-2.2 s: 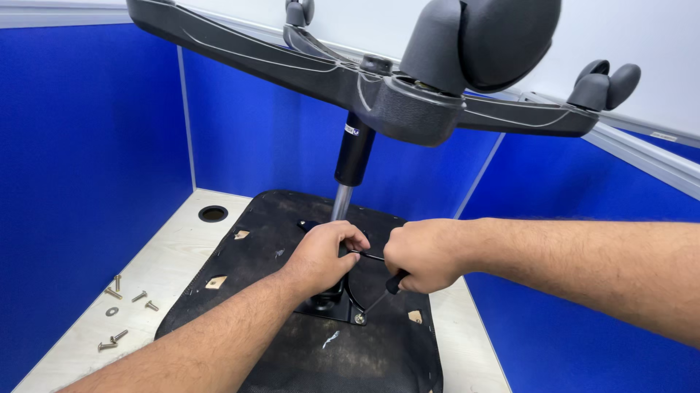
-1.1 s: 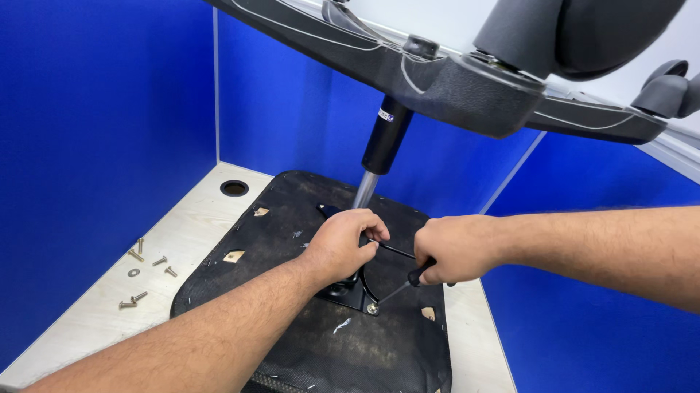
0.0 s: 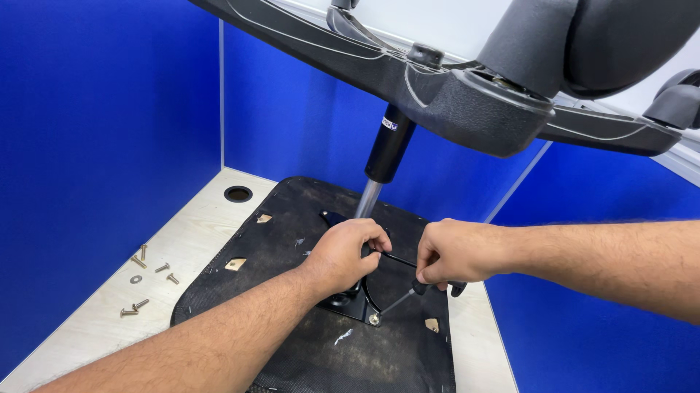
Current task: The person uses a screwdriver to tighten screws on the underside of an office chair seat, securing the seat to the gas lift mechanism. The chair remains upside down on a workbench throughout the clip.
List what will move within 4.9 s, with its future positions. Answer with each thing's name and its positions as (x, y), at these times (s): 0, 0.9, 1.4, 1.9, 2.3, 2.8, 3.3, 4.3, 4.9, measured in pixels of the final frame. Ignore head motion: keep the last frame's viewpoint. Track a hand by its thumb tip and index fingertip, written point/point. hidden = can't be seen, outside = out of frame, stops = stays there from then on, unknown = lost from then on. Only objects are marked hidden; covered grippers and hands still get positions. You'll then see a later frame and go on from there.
right hand: (426, 279)/(433, 283) (449, 294)/(416, 290) (444, 297)/(441, 287) (458, 306)/(418, 282) (438, 298)/(427, 284) (448, 294)/(441, 278) (428, 297)/(413, 285) (433, 298)/(406, 284) (441, 287)/(441, 266)

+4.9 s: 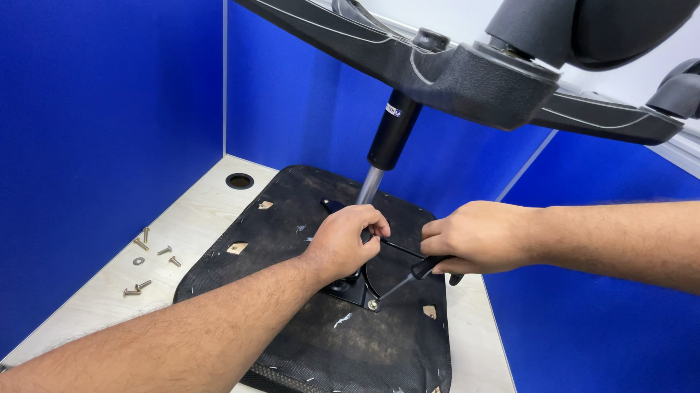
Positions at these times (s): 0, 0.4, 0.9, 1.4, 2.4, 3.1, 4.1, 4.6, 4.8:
right hand: (441, 277)/(441, 257) (434, 288)/(407, 275) (450, 279)/(441, 269) (440, 277)/(420, 268) (442, 287)/(425, 279) (439, 281)/(418, 268) (446, 279)/(423, 266) (441, 286)/(434, 286) (444, 284)/(438, 270)

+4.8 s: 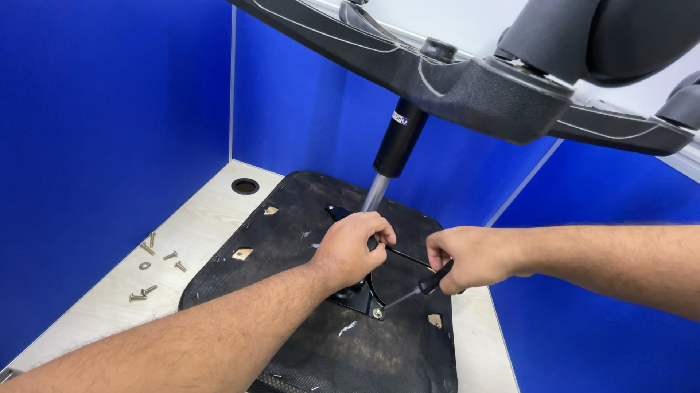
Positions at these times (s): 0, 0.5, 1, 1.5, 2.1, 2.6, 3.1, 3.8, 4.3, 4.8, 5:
right hand: (449, 290)/(443, 276) (449, 295)/(431, 286) (445, 281)/(443, 274) (460, 294)/(424, 281) (443, 282)/(439, 273) (447, 283)/(425, 272) (431, 280)/(446, 283) (462, 302)/(434, 284) (433, 283)/(442, 279) (462, 283)/(443, 265) (457, 288)/(433, 270)

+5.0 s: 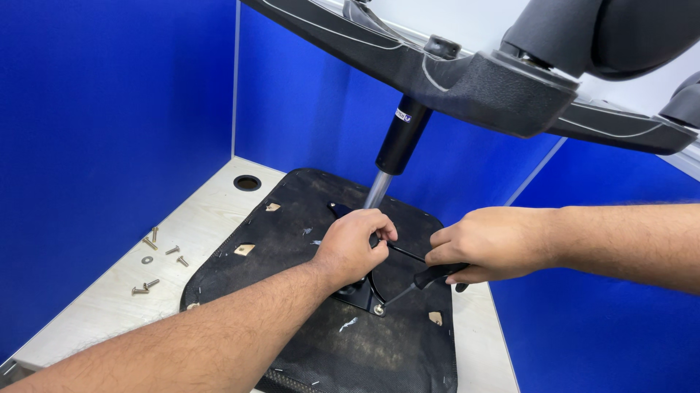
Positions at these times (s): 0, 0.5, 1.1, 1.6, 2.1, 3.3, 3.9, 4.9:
right hand: (458, 287)/(434, 270) (430, 273)/(450, 278) (456, 293)/(439, 280) (448, 285)/(442, 278) (458, 300)/(429, 285) (453, 296)/(436, 286) (446, 278)/(433, 268) (450, 284)/(449, 269)

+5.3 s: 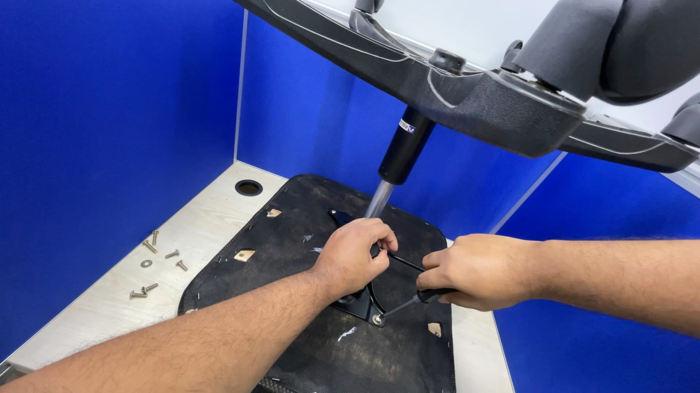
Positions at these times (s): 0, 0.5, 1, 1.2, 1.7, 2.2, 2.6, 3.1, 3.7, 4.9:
right hand: (451, 306)/(437, 292) (456, 301)/(441, 285) (447, 304)/(424, 292) (436, 291)/(434, 292) (458, 301)/(450, 285) (442, 301)/(431, 293) (461, 296)/(454, 286) (466, 313)/(435, 298) (452, 299)/(435, 278) (456, 305)/(437, 291)

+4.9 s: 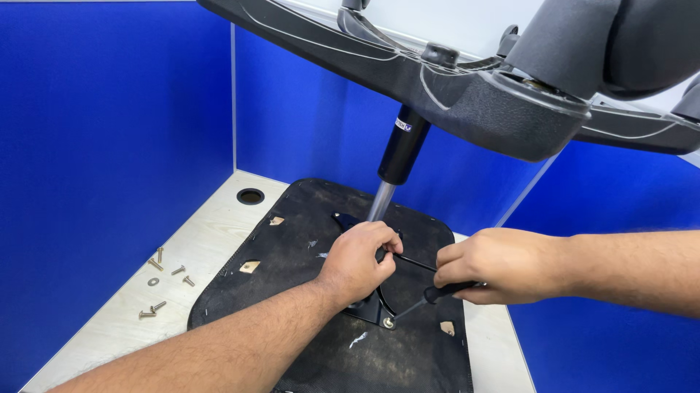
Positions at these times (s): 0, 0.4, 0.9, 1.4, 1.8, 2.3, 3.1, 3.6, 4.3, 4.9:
right hand: (465, 304)/(445, 292) (455, 300)/(435, 289) (457, 293)/(453, 278) (451, 293)/(427, 286) (472, 304)/(465, 292) (459, 303)/(428, 295) (442, 288)/(452, 274) (466, 296)/(457, 277) (440, 285)/(459, 292) (458, 293)/(437, 276)

